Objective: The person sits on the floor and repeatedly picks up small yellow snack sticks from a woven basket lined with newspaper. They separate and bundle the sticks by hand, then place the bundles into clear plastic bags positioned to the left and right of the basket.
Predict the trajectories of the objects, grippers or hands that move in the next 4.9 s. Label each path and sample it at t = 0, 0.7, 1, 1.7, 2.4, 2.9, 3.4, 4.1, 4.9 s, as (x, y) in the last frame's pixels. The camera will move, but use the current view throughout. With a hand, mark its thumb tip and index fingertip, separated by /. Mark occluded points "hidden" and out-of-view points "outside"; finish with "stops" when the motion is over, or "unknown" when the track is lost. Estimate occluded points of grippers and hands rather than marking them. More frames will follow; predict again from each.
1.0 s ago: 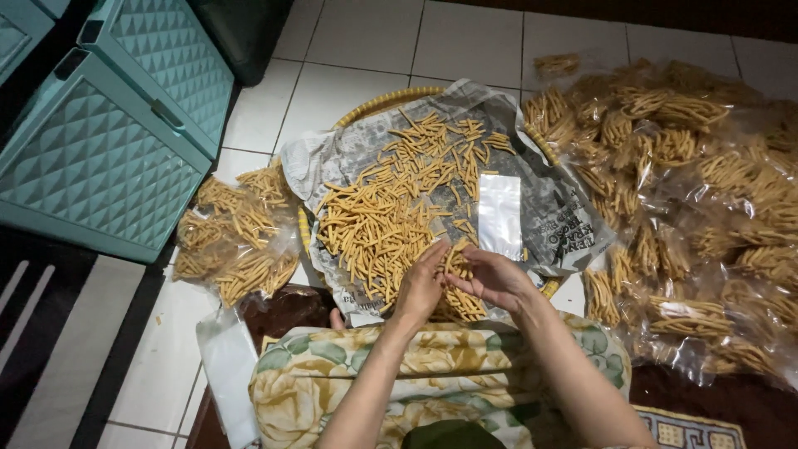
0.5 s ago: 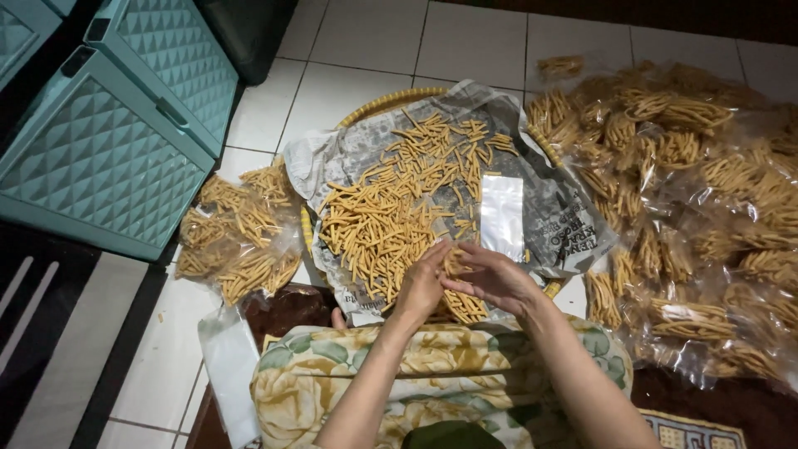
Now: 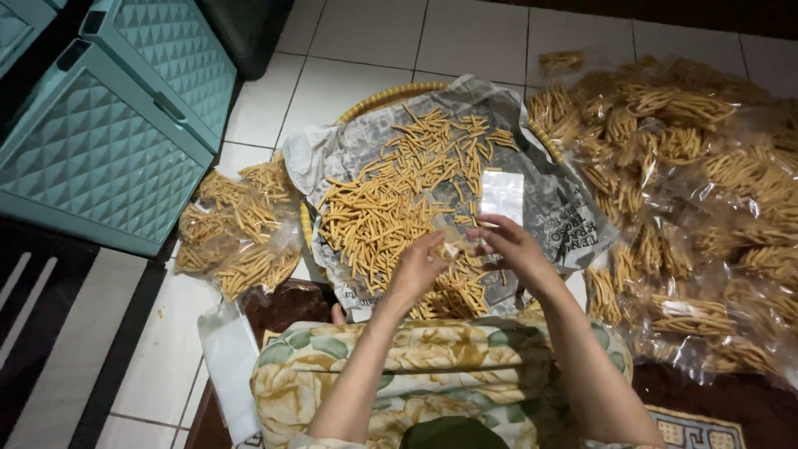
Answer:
clear plastic bag partly filled with snack sticks: (450, 271) (406, 230) (407, 233) (405, 239) (423, 285) (434, 294) (441, 294) stops
handful of yellow snack sticks: hidden (423, 266) (423, 266) (427, 271) (443, 257) (466, 273) (465, 281) (466, 278) (453, 272)
left hand: (447, 271)/(451, 236) (405, 253)/(410, 219) (407, 251)/(411, 221) (401, 249)/(406, 222) (418, 266)/(438, 244) (435, 277)/(453, 249) (436, 278)/(450, 251) (439, 277)/(454, 247) (445, 278)/(457, 248)
right hand: (478, 232)/(476, 217) (412, 306)/(419, 270) (416, 308)/(410, 271) (416, 282)/(428, 257) (437, 276)/(429, 254) (454, 269)/(448, 268) (446, 254)/(442, 276) (450, 251)/(446, 271) (448, 248)/(450, 279)

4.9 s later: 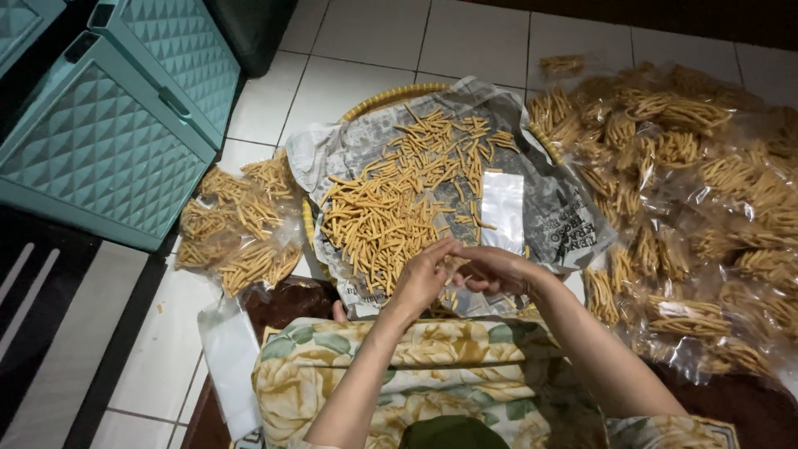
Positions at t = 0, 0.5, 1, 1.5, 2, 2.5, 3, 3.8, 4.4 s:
clear plastic bag partly filled with snack sticks: (448, 289) (441, 283) (431, 261) (431, 254) (426, 252) (405, 220) (409, 242) (429, 278) (433, 259)
small bunch of yellow snack sticks: hidden hidden hidden hidden hidden (426, 263) (425, 271) (435, 246) hidden
left hand: (448, 276)/(460, 247) (446, 270)/(453, 243) (430, 255)/(436, 229) (429, 239)/(438, 228) (429, 236)/(439, 223) (392, 212)/(407, 192) (398, 237)/(417, 216) (432, 264)/(441, 230) (429, 262)/(435, 229)
right hand: (452, 246)/(453, 278) (463, 206)/(449, 196) (447, 242)/(443, 234) (436, 238)/(437, 230) (434, 249)/(435, 240) (425, 292)/(416, 256) (423, 284)/(417, 274) (442, 257)/(429, 238) (466, 241)/(440, 228)

